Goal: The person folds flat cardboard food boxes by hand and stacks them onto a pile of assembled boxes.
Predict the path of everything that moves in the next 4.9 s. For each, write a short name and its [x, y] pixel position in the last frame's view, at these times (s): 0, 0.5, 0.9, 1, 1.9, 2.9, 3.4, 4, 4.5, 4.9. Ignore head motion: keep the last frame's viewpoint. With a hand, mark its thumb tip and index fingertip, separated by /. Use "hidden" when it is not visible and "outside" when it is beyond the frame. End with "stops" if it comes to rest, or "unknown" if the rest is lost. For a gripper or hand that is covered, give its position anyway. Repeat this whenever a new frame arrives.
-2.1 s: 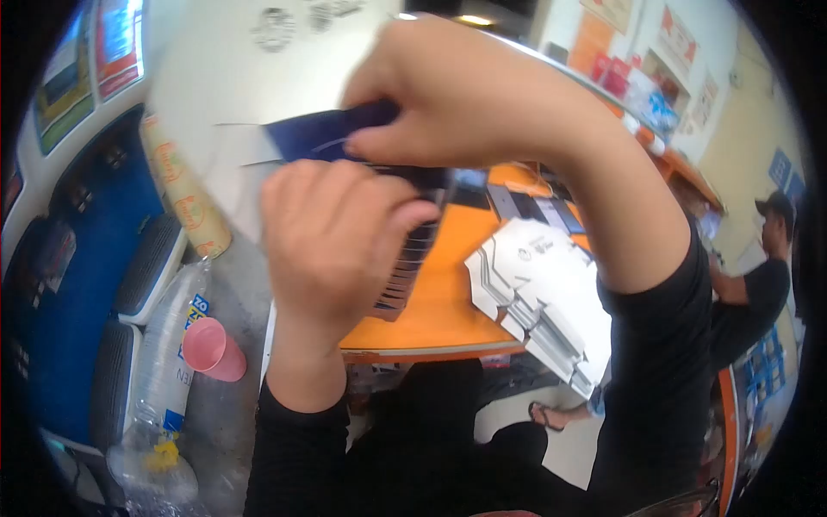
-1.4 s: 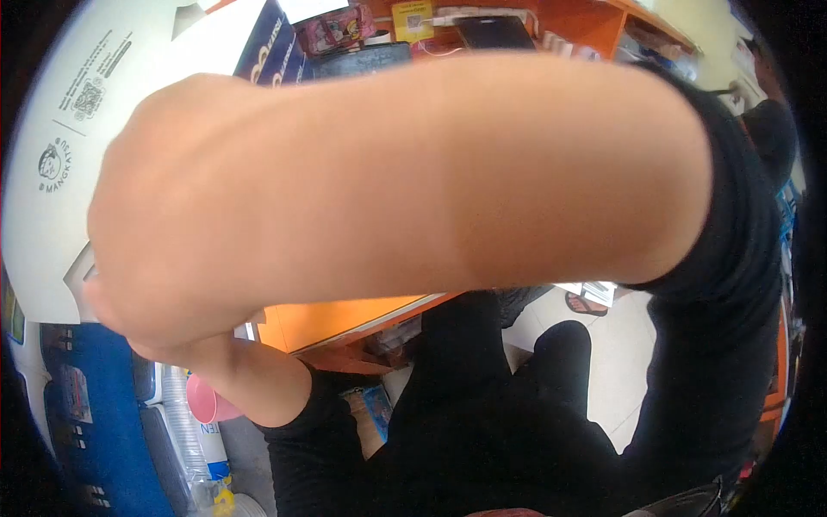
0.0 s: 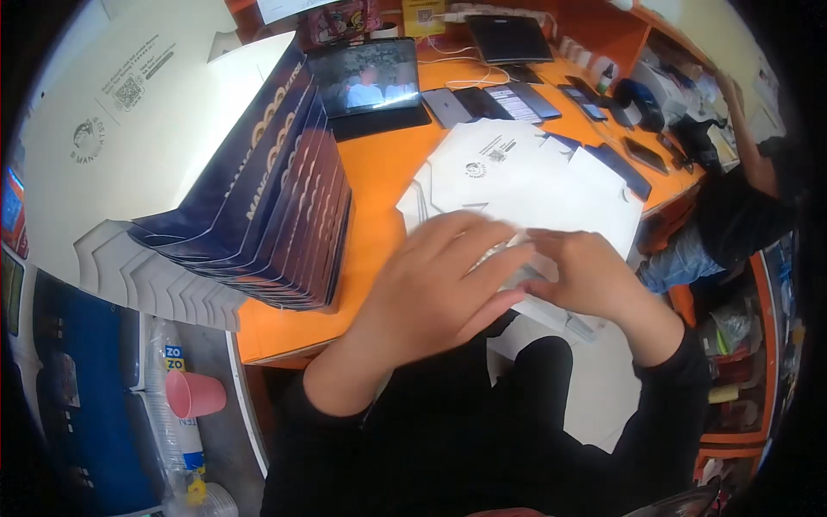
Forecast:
navy and white cardboard food box: [543, 207] [562, 195] [549, 190] [548, 190] [543, 191] [548, 182] [557, 185] [603, 171] [563, 171] [567, 173]
left hand: [516, 296]/[519, 256] [550, 244]/[545, 235] [543, 246]/[542, 242] [544, 250]/[542, 246] [541, 254]/[538, 252] [565, 210]/[566, 212] [569, 215]/[569, 218] [563, 243]/[571, 229] [536, 159]/[560, 148] [566, 205]/[583, 206]
right hand: [525, 287]/[528, 247] [572, 247]/[564, 243] [567, 252]/[560, 250] [567, 256]/[559, 252] [558, 264]/[557, 254] [575, 220]/[574, 217] [580, 236]/[592, 225] [713, 245]/[730, 222] [566, 336]/[566, 284] [589, 231]/[589, 196]

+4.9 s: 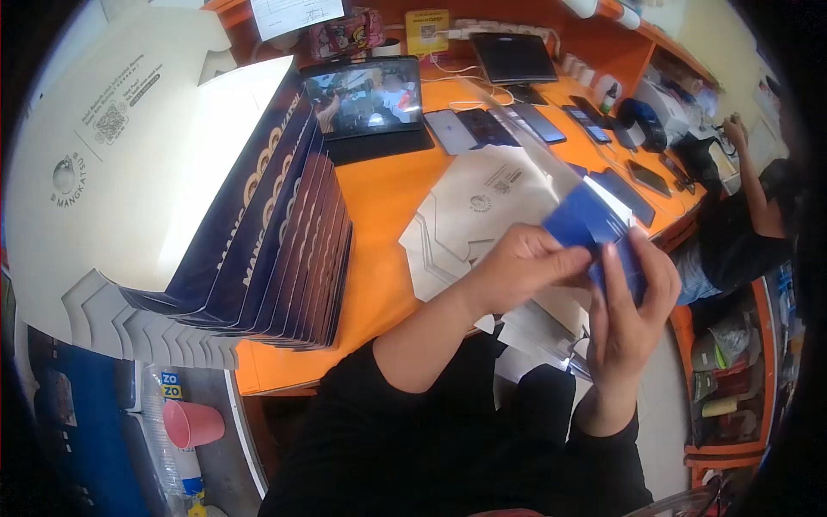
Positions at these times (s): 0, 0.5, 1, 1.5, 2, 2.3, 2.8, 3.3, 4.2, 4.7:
navy and white cardboard food box: [579, 213] [572, 198] [628, 186] [607, 240] [587, 208] [595, 197] [595, 248] [638, 227] [621, 209] [666, 213]
left hand: [581, 256]/[597, 255] [570, 245]/[590, 238] [586, 276]/[598, 255] [581, 297]/[582, 282] [599, 300]/[600, 253] [592, 304]/[604, 245] [513, 186]/[505, 174] [573, 268]/[559, 173] [580, 309]/[550, 177] [632, 367]/[626, 314]
right hand: [603, 284]/[606, 248] [573, 315]/[570, 286] [616, 318]/[677, 281] [643, 282]/[657, 266] [637, 284]/[667, 250] [638, 280]/[642, 230] [667, 305]/[670, 221] [677, 269]/[652, 250] [662, 307]/[668, 253] [577, 401]/[619, 345]

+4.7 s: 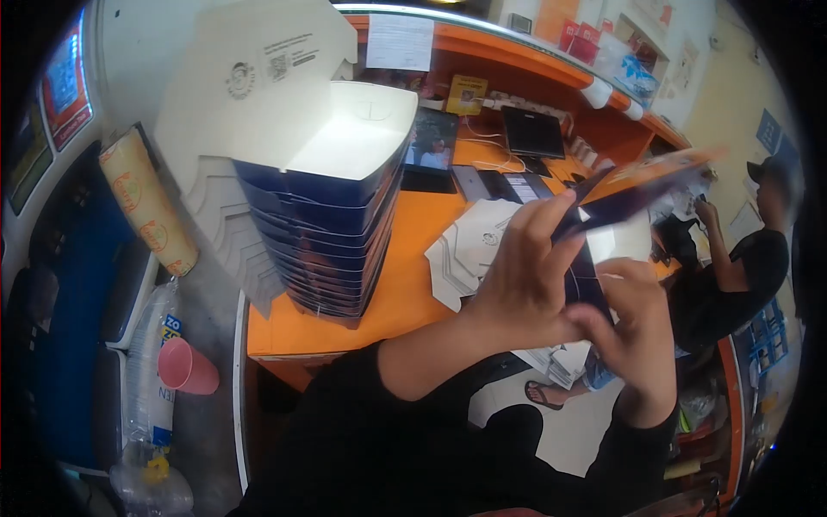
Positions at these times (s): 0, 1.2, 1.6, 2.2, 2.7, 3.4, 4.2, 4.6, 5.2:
navy and white cardboard food box: [614, 220] [269, 100] [298, 98] stops
navy and white cardboard food box: [488, 243] [488, 243] [488, 243] [554, 273] [569, 269] [561, 260] [599, 255] [590, 230] [622, 265]
left hand: [601, 316]/[587, 232] [341, 190]/[334, 181] [363, 199]/[353, 181] [549, 313]/[550, 303] [556, 254]/[558, 250] [563, 270]/[567, 272] [598, 262]/[610, 258] [631, 321]/[627, 323] [605, 335]/[608, 321]
right hand: [569, 310]/[590, 287] [304, 141]/[325, 129] [408, 117]/[406, 68] [558, 314]/[556, 309] [619, 315]/[621, 304] [590, 287]/[597, 278] [614, 402]/[626, 346] [646, 341]/[652, 304] [645, 336]/[666, 316]

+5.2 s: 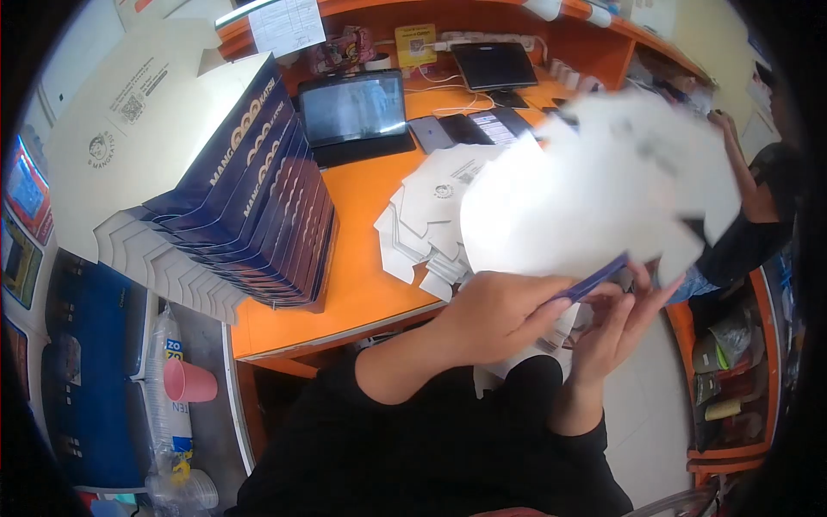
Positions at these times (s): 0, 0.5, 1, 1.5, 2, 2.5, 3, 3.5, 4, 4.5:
navy and white cardboard food box: [594, 200] [552, 235] [549, 191] [574, 235] [572, 237] [601, 251] [593, 255] [591, 258] [558, 169] [103, 131]
left hand: [564, 304]/[574, 281] [541, 323]/[539, 306] [570, 301]/[570, 276] [478, 186]/[459, 146] [497, 219]/[493, 209] [507, 358]/[527, 240] [522, 366]/[511, 233] [524, 353]/[515, 231] [539, 319]/[392, 190] [180, 199]/[160, 194]
right hand: [632, 298]/[665, 265] [581, 304]/[578, 304] [590, 260]/[602, 234] [633, 284]/[651, 247] [618, 277]/[637, 247] [644, 281]/[616, 260] [676, 324]/[641, 266] [626, 361]/[658, 286] [444, 319]/[461, 260] [49, 196]/[85, 156]

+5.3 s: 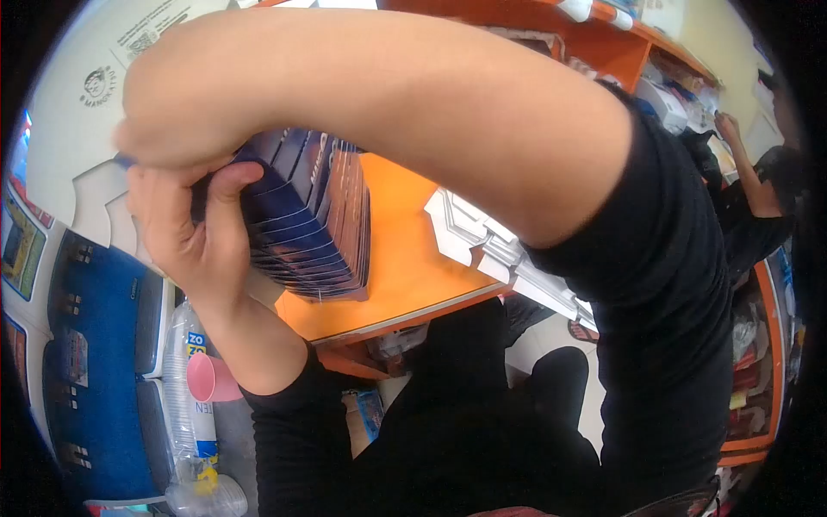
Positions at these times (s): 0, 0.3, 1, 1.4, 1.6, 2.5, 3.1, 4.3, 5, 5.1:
navy and white cardboard food box: [123, 90] [162, 72] [196, 89] stops
navy and white cardboard food box: [553, 215] [553, 215] [553, 215] [553, 215] [553, 215] [553, 215] [558, 209] [552, 206] [562, 202] [568, 198]
left hand: [241, 158]/[229, 159] [197, 176]/[182, 162] [542, 407]/[497, 383] [566, 455]/[529, 444] [591, 433]/[572, 419] [573, 369]/[566, 378] [550, 272]/[563, 250] [562, 226]/[559, 225] [578, 219]/[578, 220] [580, 214]/[580, 215]
right hand: [169, 156]/[180, 139] [127, 190]/[181, 160] [546, 387]/[579, 363] [557, 426]/[565, 440] [614, 350]/[604, 396] [632, 310]/[638, 322] [566, 276]/[574, 251] [575, 264]/[585, 239] [591, 239]/[601, 229] [630, 218]/[646, 201]

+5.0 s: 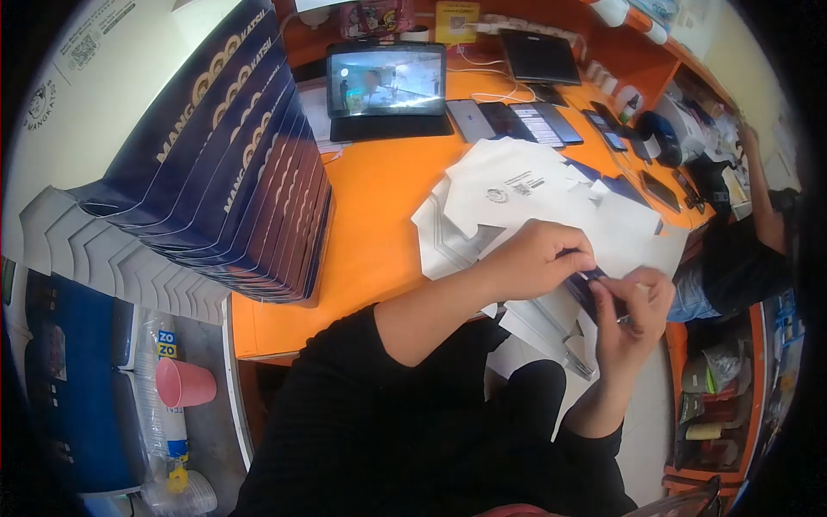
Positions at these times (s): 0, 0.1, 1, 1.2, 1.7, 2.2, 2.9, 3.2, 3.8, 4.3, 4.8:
navy and white cardboard food box: [569, 226] [575, 225] [578, 201] [590, 209] [623, 227] [610, 229] [600, 225] [592, 199] [613, 230] [617, 227] [625, 253]
left hand: [587, 264]/[586, 263] [591, 263]/[590, 262] [571, 205]/[593, 205] [594, 255]/[614, 258] [587, 259]/[588, 262] [587, 299]/[585, 285] [573, 319]/[579, 289] [589, 306]/[603, 279] [537, 168]/[528, 116] [538, 176]/[529, 179] [561, 222]/[551, 221]
right hand: [598, 290]/[610, 281] [648, 281]/[668, 260] [571, 392]/[589, 329] [611, 304]/[632, 266] [661, 293]/[695, 266] [630, 305]/[628, 302] [618, 301]/[617, 291] [617, 281]/[643, 250] [672, 303]/[667, 254] [662, 294]/[667, 255] [666, 299]/[674, 273]

